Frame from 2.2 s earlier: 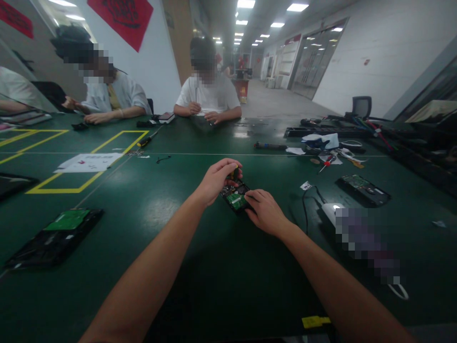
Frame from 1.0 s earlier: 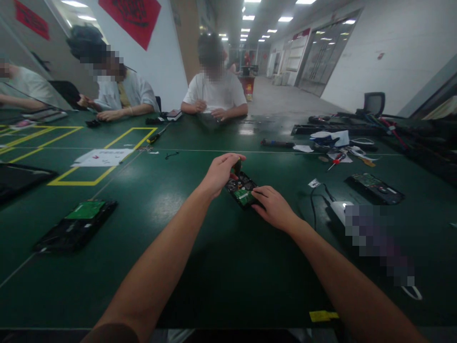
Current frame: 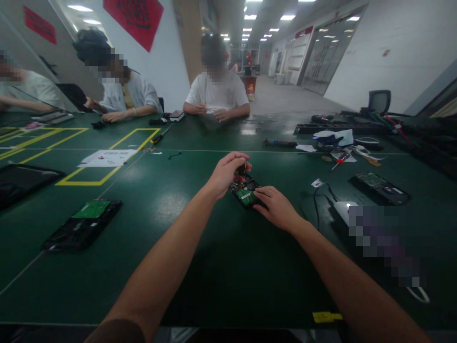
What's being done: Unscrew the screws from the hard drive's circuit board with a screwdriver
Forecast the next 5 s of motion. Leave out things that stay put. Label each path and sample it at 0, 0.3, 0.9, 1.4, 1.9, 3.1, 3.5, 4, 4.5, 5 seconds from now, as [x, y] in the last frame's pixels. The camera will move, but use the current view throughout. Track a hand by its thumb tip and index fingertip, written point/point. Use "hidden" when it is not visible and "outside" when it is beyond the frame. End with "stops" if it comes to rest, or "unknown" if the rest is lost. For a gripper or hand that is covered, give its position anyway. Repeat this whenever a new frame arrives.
left hand: [246, 158]/[248, 158] [243, 158]/[248, 161] [250, 159]/[249, 163] [247, 159]/[247, 159] [243, 158]/[249, 157] [241, 156]/[243, 160] [249, 160]/[253, 159] [256, 166]/[251, 164] [250, 159]/[255, 159] [250, 162]/[255, 153]

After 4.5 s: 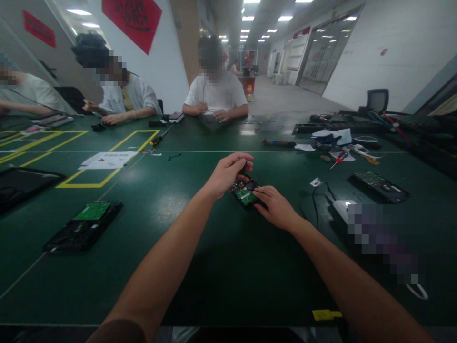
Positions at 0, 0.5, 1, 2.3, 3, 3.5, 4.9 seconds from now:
left hand: [249, 160]/[253, 160] [248, 162]/[253, 153] [250, 167]/[258, 156] [246, 170]/[242, 156] [248, 163]/[252, 158] [253, 170]/[252, 160] [245, 164]/[257, 152]

